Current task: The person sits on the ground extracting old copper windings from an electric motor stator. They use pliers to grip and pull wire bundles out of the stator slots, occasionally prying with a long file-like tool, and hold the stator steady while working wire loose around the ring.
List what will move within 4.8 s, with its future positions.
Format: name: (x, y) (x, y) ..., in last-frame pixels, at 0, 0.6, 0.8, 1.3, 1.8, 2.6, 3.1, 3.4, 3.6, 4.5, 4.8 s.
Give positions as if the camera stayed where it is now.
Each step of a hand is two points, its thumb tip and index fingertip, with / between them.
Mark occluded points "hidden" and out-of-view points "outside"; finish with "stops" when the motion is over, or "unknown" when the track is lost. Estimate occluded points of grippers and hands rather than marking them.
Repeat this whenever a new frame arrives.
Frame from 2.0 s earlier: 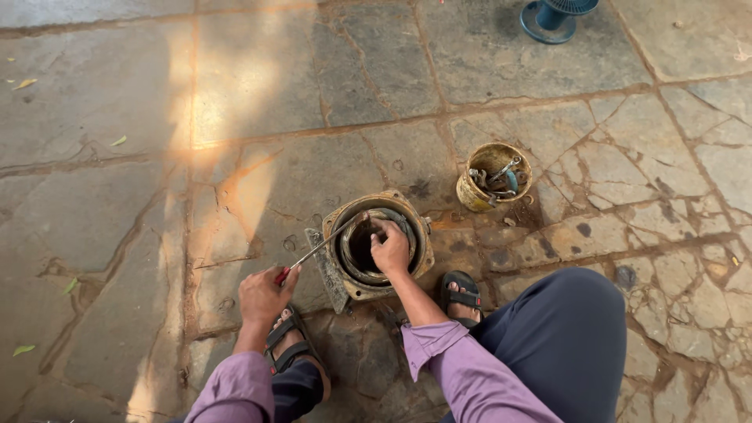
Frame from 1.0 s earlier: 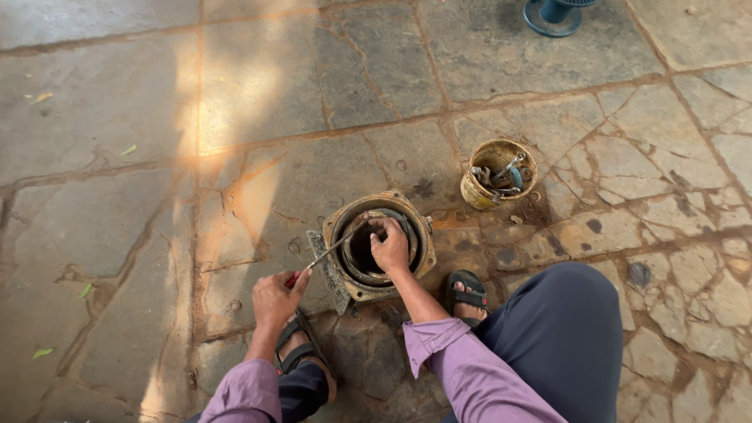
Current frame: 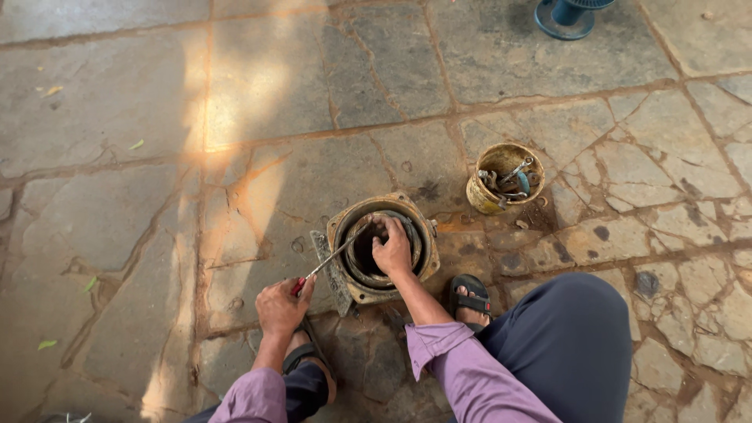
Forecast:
long red-handled screwdriver: (329, 258) (329, 255) (323, 258) (327, 251) (320, 268) (323, 210) (313, 214) stops
red-handled pliers: hidden hidden hidden (416, 339) (409, 330) (444, 309) (395, 261) (386, 254) stops
left hand: (318, 272)/(300, 282) (313, 268)/(300, 277) (311, 272)/(295, 282) (319, 260)/(304, 270) (313, 277)/(298, 282) (326, 228)/(315, 242) (325, 232)/(313, 238) (324, 236)/(314, 243) (325, 237)/(315, 243) (326, 238)/(320, 246) (325, 239)/(320, 248)
right hand: (374, 237)/(374, 218) (383, 231)/(382, 217) (386, 222)/(387, 211) (447, 277)/(459, 279) (400, 345)/(404, 348) (447, 307)/(440, 300) (412, 290)/(386, 268) (404, 279)/(377, 259) stops

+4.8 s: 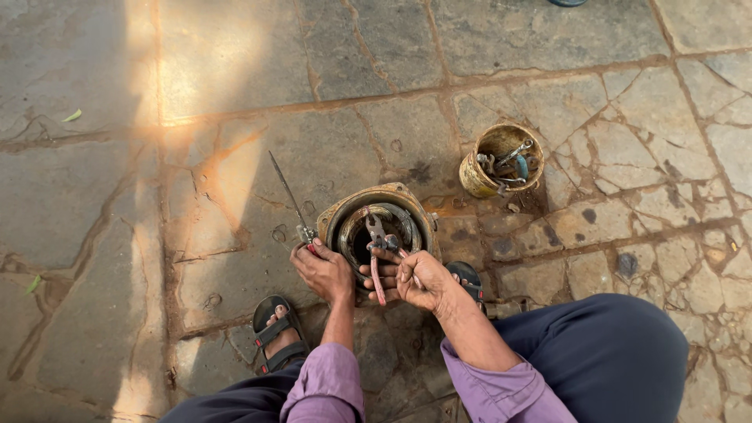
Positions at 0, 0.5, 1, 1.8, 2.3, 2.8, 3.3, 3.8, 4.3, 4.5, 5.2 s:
long red-handled screwdriver: (294, 204) (296, 207) (295, 204) (295, 205) (296, 203) (295, 201) (296, 203) (295, 204) (298, 206) (313, 199) (321, 223)
red-handled pliers: (383, 247) (373, 240) (381, 246) (381, 242) (415, 289) (397, 263) (379, 247) (384, 248) (393, 227) stops
left hand: (311, 231)/(304, 239) (309, 227)/(297, 232) (310, 226)/(302, 234) (308, 225)/(299, 231) (310, 223)/(301, 229) (309, 226)/(303, 233) (310, 227)/(305, 235) (309, 226)/(305, 235) (308, 223)/(300, 226) (309, 229)/(298, 223) (298, 242)/(298, 230)
right hand: (403, 274)/(371, 252) (373, 256)/(364, 239) (398, 270)/(367, 250) (388, 257)/(383, 247) (420, 317)/(416, 302) (415, 299)/(384, 268) (394, 281)/(368, 253) (397, 279)/(390, 259) (410, 251)/(401, 234) (404, 248)/(395, 232) (400, 244)/(391, 229)

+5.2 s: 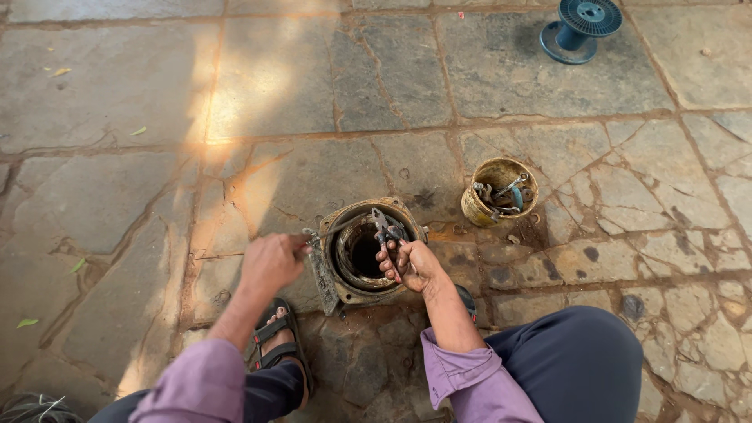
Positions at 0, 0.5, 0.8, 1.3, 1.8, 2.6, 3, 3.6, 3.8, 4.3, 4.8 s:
long red-handled screwdriver: (329, 233) (323, 227) (325, 224) (324, 228) (323, 223) (321, 231) (302, 221) (285, 225) (284, 222) (297, 218) (305, 217)
red-handled pliers: (389, 239) (382, 241) (378, 243) (376, 302) hidden hidden (388, 368) stops
left hand: (307, 247)/(309, 238) (306, 233)/(310, 226) (318, 228)/(318, 224) (317, 230)/(310, 227) (305, 234)/(305, 228) (302, 239)/(302, 233) (279, 229)/(279, 223) (261, 237)/(259, 229) (258, 233)/(257, 226) (276, 229)/(275, 222) (281, 225)/(279, 219)
right hand: (401, 261)/(394, 246) (391, 261)/(386, 247) (386, 255)/(378, 251) (373, 315)/(366, 300) (368, 366)/(378, 358) (363, 220)/(362, 221) (362, 226)/(358, 226) (382, 224)/(375, 224) (405, 197)/(404, 193) (373, 215)/(362, 208) (367, 205)/(367, 201)

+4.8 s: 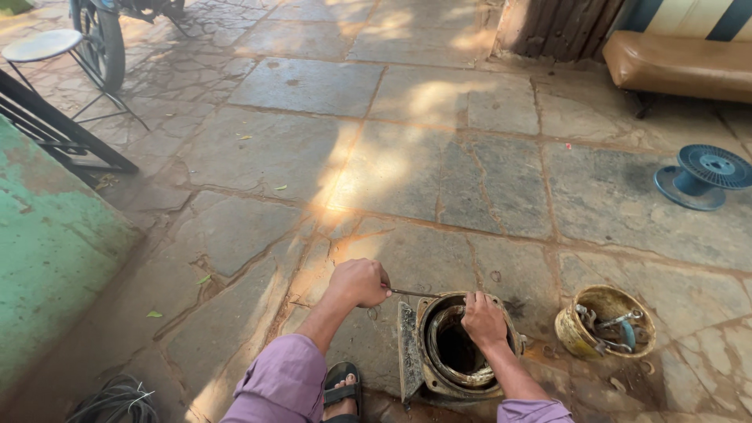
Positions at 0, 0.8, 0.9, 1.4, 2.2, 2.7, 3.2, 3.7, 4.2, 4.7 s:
long red-handled screwdriver: (409, 293) (405, 293) (404, 293) (414, 302) (407, 305) (416, 289) (389, 284) (478, 410) outside outside
left hand: (387, 293)/(385, 288) (389, 295)/(384, 289) (392, 296)/(386, 289) (398, 304)/(393, 297) (387, 301)/(377, 301) (408, 297)/(400, 288) (372, 301)/(376, 288) outside outside outside/(424, 397)
right hand: (463, 298)/(464, 294) (505, 322)/(531, 314) (498, 316)/(521, 314) (515, 329)/(522, 329) (512, 344)/(514, 345) (516, 336)/(514, 340) (516, 334)/(524, 335) outside outside outside

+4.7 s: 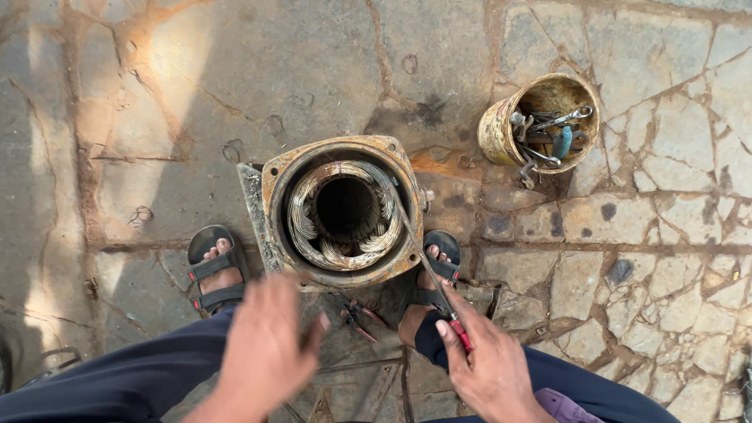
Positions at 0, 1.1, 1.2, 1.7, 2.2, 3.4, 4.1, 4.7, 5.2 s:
long red-handled screwdriver: (431, 275) (430, 247) (431, 243) (430, 258) (439, 286) (487, 241) (409, 241) (407, 232) (405, 240)
left hand: (322, 318)/(302, 276) (295, 212)/(262, 187) (281, 208)/(264, 184) (260, 209)/(241, 197) (264, 208)/(240, 196) (279, 213)/(255, 199) (266, 218)/(252, 199) (263, 216)/(250, 199) (271, 217)/(247, 202)
right hand: (437, 324)/(445, 275) (455, 317)/(454, 269) (459, 314)/(456, 265) (449, 323)/(450, 273) (452, 337)/(450, 299) (521, 275)/(530, 255) (451, 288)/(455, 256) (444, 287)/(439, 257) (445, 306)/(435, 264)

